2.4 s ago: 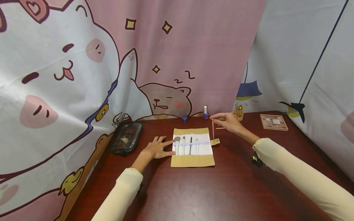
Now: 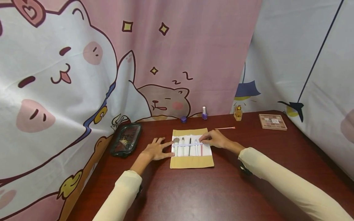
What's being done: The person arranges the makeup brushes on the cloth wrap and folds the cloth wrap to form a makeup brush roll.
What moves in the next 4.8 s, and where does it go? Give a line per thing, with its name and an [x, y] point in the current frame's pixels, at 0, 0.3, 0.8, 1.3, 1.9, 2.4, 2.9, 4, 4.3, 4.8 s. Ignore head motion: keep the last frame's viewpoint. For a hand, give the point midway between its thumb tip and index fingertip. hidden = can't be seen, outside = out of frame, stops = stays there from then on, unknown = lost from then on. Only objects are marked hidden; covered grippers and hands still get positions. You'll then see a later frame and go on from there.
slim pink makeup brush: [225, 128] [225, 128] [225, 128] [225, 128] [225, 128] [223, 128] [224, 132] [225, 127] [219, 129] [210, 131]
right hand: [205, 142] [206, 141] [215, 132] [230, 122] [235, 127] [236, 129] [237, 130] [232, 116] [224, 118] [214, 122]

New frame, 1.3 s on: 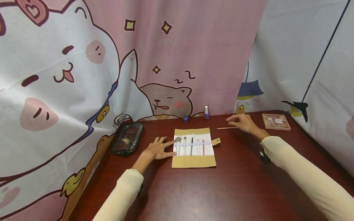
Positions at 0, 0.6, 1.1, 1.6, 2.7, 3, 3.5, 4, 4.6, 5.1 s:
slim pink makeup brush: [227, 128] [227, 128] [226, 128] [227, 132] [229, 127] [222, 129] [213, 131] [210, 133] [206, 137] [207, 144]
right hand: [232, 122] [238, 126] [238, 128] [240, 130] [234, 115] [227, 118] [216, 121] [213, 123] [210, 128] [210, 134]

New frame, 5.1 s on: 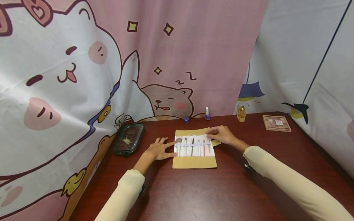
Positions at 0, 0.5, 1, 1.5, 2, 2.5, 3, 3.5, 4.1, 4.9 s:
yellow cloth brush wrap with white lining: [195, 149] [195, 149] [195, 149] [195, 149] [195, 148] [196, 148] [198, 151] [205, 152] [204, 151] [205, 154]
slim pink makeup brush: [205, 149] [205, 149] [205, 149] [205, 149] [205, 148] [206, 147] [207, 143] [207, 142] [206, 141] [205, 147]
right hand: [211, 135] [211, 140] [212, 145] [212, 143] [208, 147] [212, 163] [223, 154] [224, 148] [223, 163] [225, 149]

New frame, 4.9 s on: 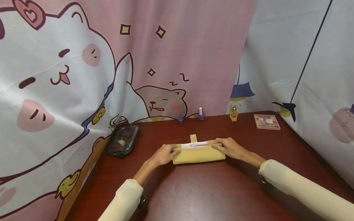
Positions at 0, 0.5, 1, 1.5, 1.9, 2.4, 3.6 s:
left hand: [183, 153] [190, 161] [187, 154] [185, 145] [187, 145] [194, 140] [197, 145]
right hand: [217, 147] [217, 150] [217, 157] [213, 146] [204, 143] [200, 145] [201, 145]

